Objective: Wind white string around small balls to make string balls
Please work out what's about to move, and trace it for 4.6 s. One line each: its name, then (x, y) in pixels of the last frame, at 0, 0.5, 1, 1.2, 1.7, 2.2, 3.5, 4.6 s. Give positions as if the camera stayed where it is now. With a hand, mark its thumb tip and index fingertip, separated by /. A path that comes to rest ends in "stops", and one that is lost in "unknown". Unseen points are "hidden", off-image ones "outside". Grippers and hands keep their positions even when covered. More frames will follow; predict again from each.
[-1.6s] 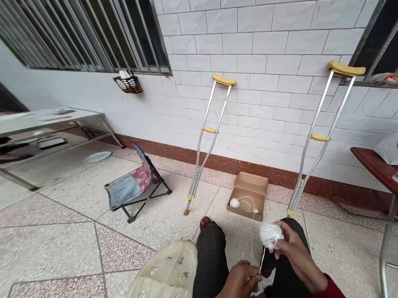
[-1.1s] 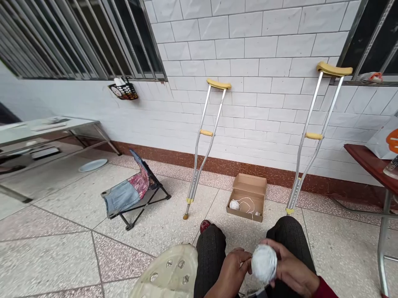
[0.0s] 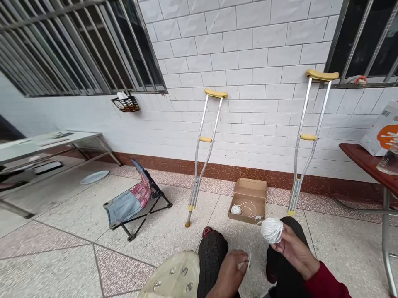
large white string ball: (272, 230) (291, 204) (260, 222) (265, 215) (255, 260) (260, 244) (262, 246) (262, 232)
left hand: (253, 265)/(252, 277) (236, 236)/(238, 243) (264, 232)/(267, 232) (258, 245)/(256, 263) (250, 236)/(249, 248) (256, 256)/(253, 270) (257, 268)/(255, 284) (265, 276)/(262, 295)
right hand: (274, 230)/(271, 222) (292, 207)/(287, 197) (263, 224)/(258, 220) (268, 214)/(264, 212) (258, 272)/(254, 255) (262, 251)/(262, 237) (266, 255)/(264, 240) (266, 242)/(267, 230)

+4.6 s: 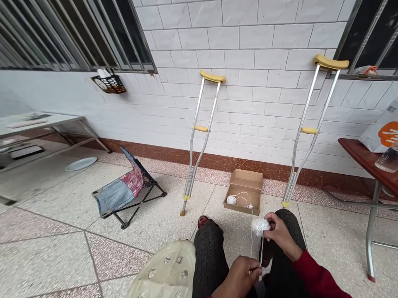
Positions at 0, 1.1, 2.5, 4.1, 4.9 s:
large white string ball: (260, 226) (260, 264) (253, 269) hidden (264, 222)
left hand: (262, 268)/(258, 285) (253, 255)/(248, 273) (248, 249)/(247, 261) (248, 255)/(243, 272) (262, 265)/(256, 285)
right hand: (264, 235)/(265, 223) (266, 278)/(260, 256) (259, 285)/(249, 247) unknown

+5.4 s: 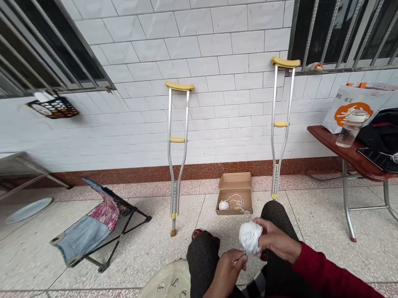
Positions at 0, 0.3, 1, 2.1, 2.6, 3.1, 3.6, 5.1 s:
large white string ball: (251, 238) (249, 253) (251, 257) (248, 235) (241, 241) (249, 253) (247, 224) (246, 219)
left hand: (248, 255)/(246, 274) (245, 261)/(243, 276) (243, 267)/(239, 281) (246, 262)/(245, 275) (231, 242)/(231, 224) (252, 245)/(254, 230) (250, 276)/(246, 294) (224, 221)/(225, 208)
right hand: (254, 248)/(250, 233) (254, 262)/(249, 246) (254, 264)/(250, 251) (250, 241)/(246, 231) (246, 249)/(240, 233) (258, 264)/(244, 247) (251, 236)/(250, 223) (251, 218)/(244, 209)

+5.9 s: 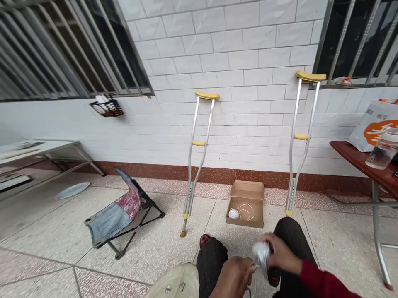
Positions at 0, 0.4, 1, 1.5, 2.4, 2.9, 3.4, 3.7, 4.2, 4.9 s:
large white string ball: (261, 253) (269, 257) (261, 259) (268, 230) (264, 273) (276, 243) (267, 292) (266, 263) (266, 242) (266, 280)
left hand: (258, 265)/(253, 286) (252, 256)/(259, 270) (260, 274)/(257, 294) (271, 289)/outside (258, 277)/(257, 295) (271, 290)/outside (257, 266)/(256, 282) (258, 260)/(264, 275) (256, 264)/(259, 262) (262, 270)/(258, 264)
right hand: (267, 261)/(262, 246) (272, 265)/(262, 247) (267, 271)/(263, 253) (269, 239)/(270, 231) (269, 285)/(262, 265) (276, 241)/(272, 239) outside/(262, 282) (269, 261)/(261, 259) (265, 248)/(263, 237) (277, 268)/(270, 265)

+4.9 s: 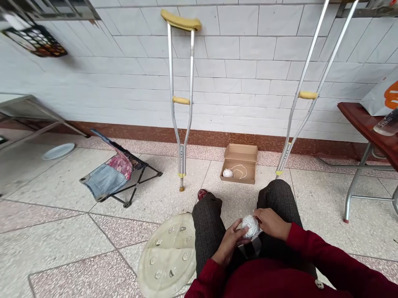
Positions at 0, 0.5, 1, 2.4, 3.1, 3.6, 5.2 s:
large white string ball: (249, 226) (241, 170) (247, 174) stops
small coil of white string: hidden hidden hidden (247, 200) (252, 193) (245, 218) (245, 236)
left hand: (247, 225)/(243, 218) (241, 171)/(237, 168) (243, 189)/(244, 191) (242, 205)/(247, 198) (239, 189)/(241, 196) (239, 199)/(239, 208) (241, 218)/(240, 230)
right hand: (260, 223)/(254, 221) (242, 171)/(245, 174) (242, 169)/(245, 173) (244, 203)/(246, 210) (250, 192)/(243, 189) (246, 216)/(240, 216) (257, 253)/(240, 232)

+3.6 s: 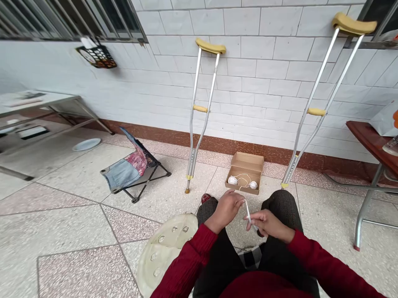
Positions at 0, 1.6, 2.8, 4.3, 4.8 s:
small coil of white string: (250, 221) (250, 238) (252, 219) (248, 235) (250, 240)
left hand: (246, 202)/(245, 210) (247, 220)/(245, 232) (249, 224)/(247, 238) (245, 223)/(243, 236) (248, 225)/(246, 236)
right hand: (252, 218)/(246, 219) (260, 255)/(245, 234) (264, 248)/(248, 217) (266, 273)/(244, 244) (266, 274)/(245, 244)

